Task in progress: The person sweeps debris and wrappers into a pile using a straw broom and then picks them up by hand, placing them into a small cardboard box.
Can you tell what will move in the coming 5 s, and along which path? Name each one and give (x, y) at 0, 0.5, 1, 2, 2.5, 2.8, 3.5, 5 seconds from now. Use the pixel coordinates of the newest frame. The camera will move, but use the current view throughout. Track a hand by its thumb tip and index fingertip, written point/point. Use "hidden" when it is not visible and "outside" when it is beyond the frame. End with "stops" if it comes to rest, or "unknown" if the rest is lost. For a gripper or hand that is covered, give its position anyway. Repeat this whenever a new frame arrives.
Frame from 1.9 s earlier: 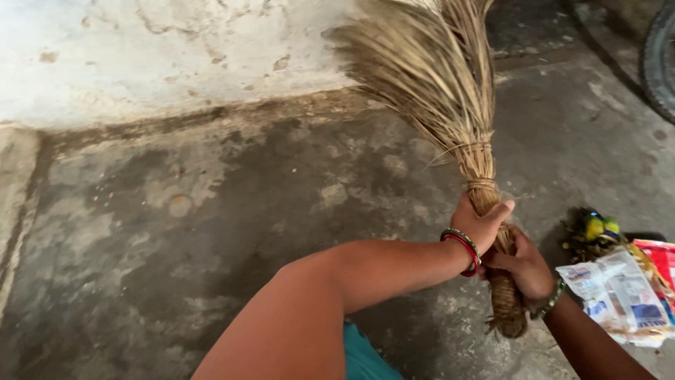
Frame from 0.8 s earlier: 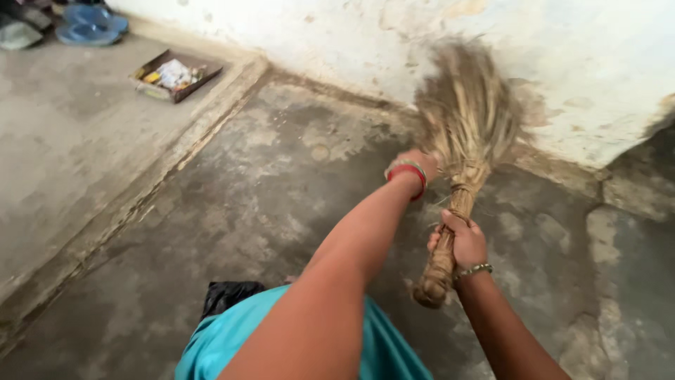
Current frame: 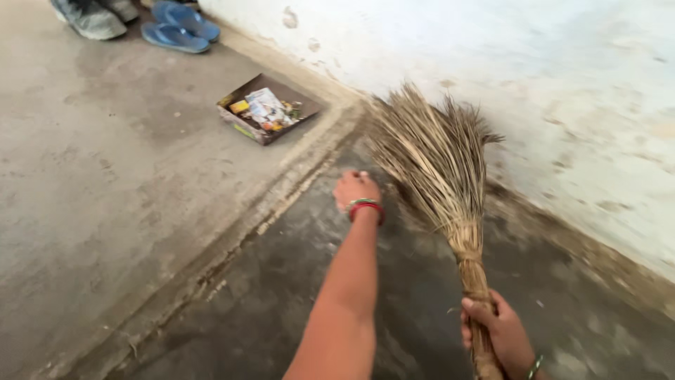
straw broom: (459, 216) (405, 198) (423, 189) (672, 316) hidden hidden hidden hidden
brown box-like dustpan: (268, 109) (268, 109) (239, 133) (391, 182) (635, 361) outside outside outside
small yellow box: (239, 107) (239, 107) (208, 132) (368, 161) (627, 316) outside outside hidden
white printed paper scrap: (266, 107) (266, 107) (238, 131) (398, 174) (664, 369) outside outside outside
left hand: (365, 174)/(358, 176) (239, 135)/(222, 123) (247, 157)/(239, 165) (364, 207)/(358, 207) (599, 373)/(584, 366) outside outside outside
right hand: (467, 303)/(468, 297) (429, 276)/(429, 272) (434, 255)/(436, 248) outside unknown

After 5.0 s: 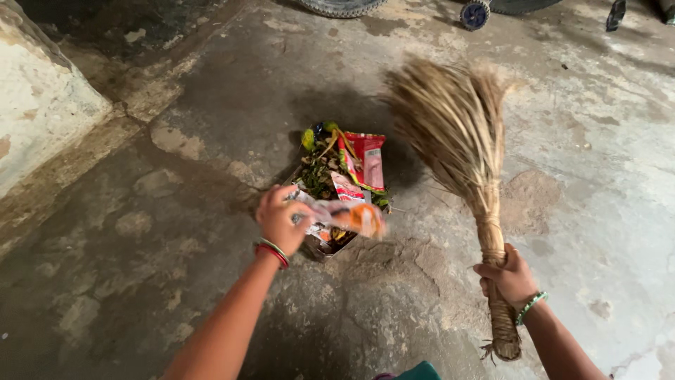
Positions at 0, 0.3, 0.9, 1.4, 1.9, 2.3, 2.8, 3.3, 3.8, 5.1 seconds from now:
straw broom: (478, 185) (484, 173) (441, 144) (409, 125) (365, 148) (348, 188) (377, 172) (420, 148) (416, 151) (405, 160)
white and blue plastic wrapper: (337, 215) (308, 184) (311, 214) (312, 212) (314, 209) (308, 227) (314, 246) stops
large red plastic wrapper: (364, 160) (364, 160) (364, 160) (364, 160) (348, 170) (319, 202) (335, 208) (312, 214) (310, 223) (322, 203)
pile of vegetable scraps and peels: (322, 169) (322, 169) (322, 169) (322, 169) (316, 155) (316, 164) (314, 177) (324, 175) stops
left hand: (311, 218)/(305, 215) (280, 194)/(275, 201) (307, 227)/(303, 239) (298, 231)/(286, 243) (300, 230)/(299, 234) (302, 231)/(296, 229) (296, 208)/(308, 180) (284, 210)/(288, 212) (266, 235)/(267, 218) (329, 234)/(311, 211)
right hand: (474, 268)/(487, 258) (475, 252)/(487, 245) (435, 220)/(445, 211) (426, 174)/(436, 159) (427, 205)/(425, 188) (400, 260)/(401, 236) (409, 250)/(414, 232) (431, 230)/(439, 214) (427, 227)/(435, 213) (412, 231)/(419, 217)

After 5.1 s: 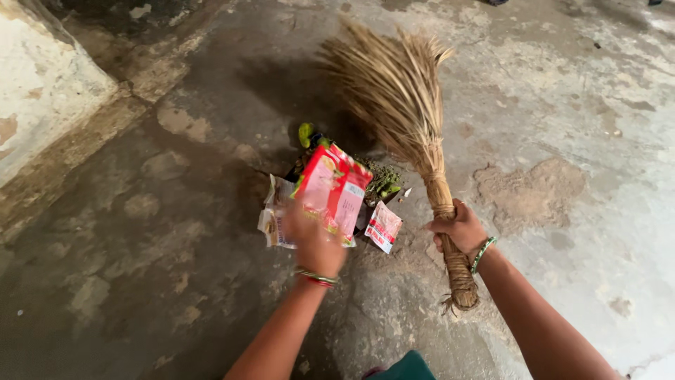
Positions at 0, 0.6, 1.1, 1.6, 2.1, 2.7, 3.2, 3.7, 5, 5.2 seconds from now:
straw broom: (424, 150) (466, 147) (463, 149) (439, 147) (434, 151) (436, 156) (427, 129) (360, 110) (499, 165) (461, 185)
brown box-like dustpan: (332, 195) (332, 195) (332, 195) (332, 195) (332, 195) (340, 197) (337, 204) (285, 212) (289, 202) (291, 201)
white and blue plastic wrapper: (276, 216) (276, 216) (276, 216) (276, 216) (276, 216) (341, 227) (329, 230) (288, 242) (279, 238) (280, 237)
large red plastic wrapper: (333, 192) (348, 190) (360, 187) (303, 210) (316, 194) (317, 191) (314, 214) (265, 228) (278, 195) (277, 195)
small red and white sachet: (383, 226) (408, 226) (361, 233) (314, 241) (324, 224) (325, 221) (314, 236) (271, 247) (267, 225) (268, 226)
green mango peel: (306, 134) (306, 134) (306, 134) (306, 134) (306, 134) (306, 134) (306, 134) (306, 134) (323, 171) (325, 171)
pile of vegetable scraps and peels: (364, 169) (364, 169) (364, 169) (364, 169) (364, 169) (333, 166) (327, 169) (274, 179) (276, 189) (283, 186)
small blue candy wrapper: (316, 138) (316, 138) (316, 138) (316, 138) (316, 138) (316, 138) (316, 138) (316, 138) (317, 202) (319, 202)
left hand: (339, 226)/(322, 202) (394, 212)/(393, 201) (336, 169)/(331, 165) (305, 238)/(272, 256) (313, 219)/(291, 240) (311, 210)/(277, 233) (301, 232)/(291, 241) (259, 252)/(248, 265) (268, 216)/(257, 220) (267, 216)/(256, 220)
right hand: (427, 226)/(436, 212) (462, 227)/(474, 216) (459, 229)/(471, 219) (438, 220)/(450, 210) (435, 222)/(445, 211) (437, 227)/(448, 217) (435, 214)/(446, 199) (397, 156)/(402, 134) (496, 243)/(525, 205) (448, 270)/(467, 240)

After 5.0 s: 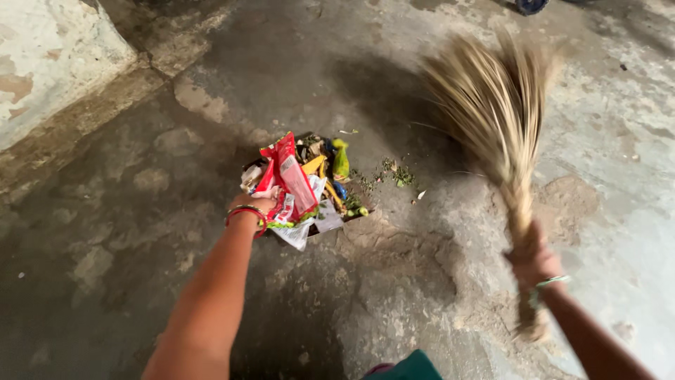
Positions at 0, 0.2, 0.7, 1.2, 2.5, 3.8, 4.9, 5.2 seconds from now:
straw broom: (512, 174) (471, 190) (361, 204) (379, 207) (366, 152) (395, 190) (380, 154) (330, 189)
brown box-like dustpan: (306, 188) (306, 188) (295, 207) (301, 208) (249, 232) (253, 224) (222, 229) (217, 238)
white and blue plastic wrapper: (301, 222) (299, 221) (299, 233) (307, 234) (245, 276) (227, 268) (198, 278) (194, 284)
large red plastic wrapper: (287, 182) (286, 182) (279, 198) (283, 209) (215, 254) (223, 224) (191, 236) (187, 239)
small red and white sachet: (283, 209) (281, 211) (283, 224) (287, 228) (225, 279) (224, 255) (196, 265) (193, 269)
green mango peel: (341, 161) (342, 162) hidden hidden (261, 215) (269, 207) (237, 212) (234, 219)
pile of vegetable scraps and peels: (319, 169) (319, 169) hidden hidden (238, 218) (247, 204) (209, 211) (207, 217)
small blue candy wrapper: (340, 190) (340, 191) (341, 204) (341, 219) (283, 233) (248, 257) (205, 272) (203, 277)
left hand: (276, 201)/(264, 205) (275, 202)/(263, 205) (273, 217)/(259, 220) (280, 222)/(267, 224) (212, 276)/(202, 279) (207, 248)/(191, 244) (177, 256)/(163, 256) (175, 262)/(157, 261)
right hand: (501, 250)/(532, 215) (450, 272)/(471, 245) (394, 299)/(401, 251) (436, 301)/(432, 246) (433, 208)/(419, 173) (429, 316)/(449, 259) (403, 247)/(419, 201) (369, 275)/(378, 230)

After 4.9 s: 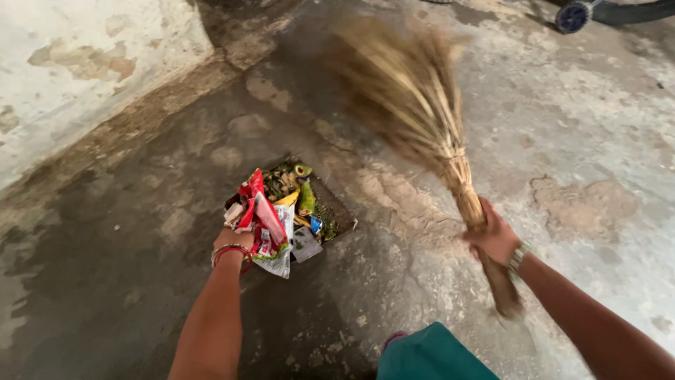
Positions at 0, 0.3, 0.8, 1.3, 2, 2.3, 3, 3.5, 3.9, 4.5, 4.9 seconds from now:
straw broom: (443, 153) (390, 183) (410, 176) (406, 192) (462, 184) (486, 149) (376, 161) (345, 199) (431, 185) (467, 168) (442, 263)
brown box-like dustpan: (290, 211) (284, 219) (290, 216) (287, 217) (320, 179) (304, 159) (173, 101) (162, 129) (221, 122) (244, 127) (253, 131)
white and blue plastic wrapper: (278, 245) (274, 250) (280, 247) (278, 249) (316, 224) (306, 201) (193, 141) (177, 165) (229, 157) (250, 157) (261, 160)
large red plastic wrapper: (262, 214) (258, 217) (262, 216) (258, 221) (283, 208) (271, 191) (143, 135) (125, 162) (188, 150) (210, 151) (224, 152)
small red and white sachet: (264, 241) (260, 244) (266, 243) (263, 248) (285, 221) (294, 211) (182, 157) (161, 183) (215, 169) (237, 171) (247, 172)
green mango peel: (307, 196) (303, 202) (308, 199) (300, 200) (314, 167) (302, 146) (171, 81) (155, 110) (219, 102) (242, 107) (254, 110)
pile of vegetable scraps and peels: (285, 192) (282, 197) (285, 194) (280, 196) (296, 168) (282, 151) (146, 87) (128, 113) (196, 106) (221, 109) (234, 111)
small blue candy wrapper: (315, 225) (312, 229) (316, 225) (312, 225) (334, 191) (320, 173) (203, 109) (184, 133) (243, 128) (264, 131) (274, 134)
left hand: (250, 230)/(236, 230) (248, 236)/(231, 234) (246, 234)/(236, 236) (249, 240)/(236, 243) (292, 218)/(286, 204) (281, 211)/(278, 212) (157, 160)/(151, 162) (140, 177)/(132, 177) (203, 170)/(191, 163) (224, 172)/(220, 171) (238, 175)/(230, 170)
right hand: (460, 236)/(475, 198) (423, 263)/(431, 224) (461, 272)/(466, 220) (439, 278)/(444, 237) (477, 252)/(491, 219) (480, 246)/(497, 221) (400, 243)/(387, 236) (382, 231)/(387, 211) (488, 263)/(464, 237) (515, 225)/(513, 204) (500, 313)/(500, 284)

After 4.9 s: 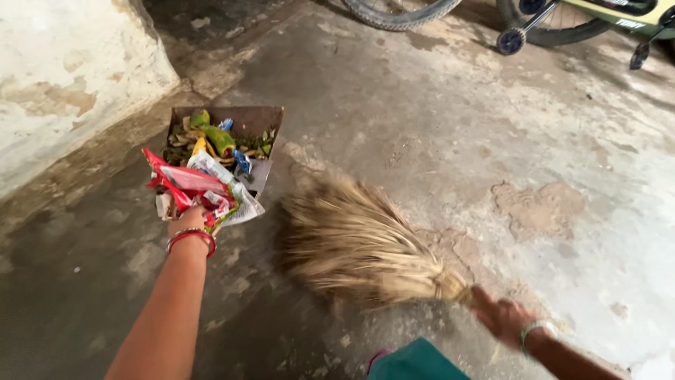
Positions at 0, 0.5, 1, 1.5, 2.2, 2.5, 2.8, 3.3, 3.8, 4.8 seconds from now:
straw broom: (417, 272) (480, 185) (453, 213) (400, 221) (392, 252) (436, 207) (498, 174) (625, 226) (518, 162) (453, 234)
brown box-like dustpan: (219, 160) (236, 168) (287, 179) (287, 169) (274, 160) (296, 166) (331, 190) (363, 219) (374, 217) (339, 229)
white and blue plastic wrapper: (229, 188) (239, 200) (286, 208) (282, 201) (268, 194) (285, 201) (319, 218) (356, 249) (368, 253) (332, 259)
large red plastic wrapper: (190, 184) (202, 192) (254, 194) (248, 188) (235, 178) (255, 178) (294, 195) (336, 220) (352, 213) (318, 219)
small red and white sachet: (215, 202) (226, 210) (270, 215) (268, 211) (253, 204) (269, 206) (304, 224) (339, 245) (354, 241) (317, 247)
green mango peel: (219, 139) (235, 149) (290, 159) (289, 149) (281, 140) (304, 147) (339, 171) (377, 206) (387, 204) (356, 209)
pile of vegetable scraps and peels: (198, 141) (216, 151) (271, 159) (268, 149) (260, 139) (284, 145) (322, 166) (361, 195) (372, 195) (339, 201)
small blue candy wrapper: (242, 161) (255, 173) (304, 185) (302, 178) (291, 171) (310, 178) (343, 201) (377, 236) (390, 235) (356, 241)
left hand: (206, 205)/(197, 200) (216, 213)/(208, 209) (259, 212)/(251, 204) (257, 210)/(249, 203) (243, 201)/(233, 192) (264, 204)/(252, 188) (293, 222)/(282, 206) (329, 237)/(317, 240) (343, 232)/(322, 230) (309, 241)/(294, 241)
right hand: (476, 315)/(472, 286) (539, 250)/(524, 221) (501, 242)/(506, 219) (444, 267)/(442, 246) (435, 285)/(440, 264) (464, 242)/(473, 234) (519, 234)/(533, 225) (567, 243)/(599, 239) (528, 212)/(546, 193) (481, 318)/(486, 283)

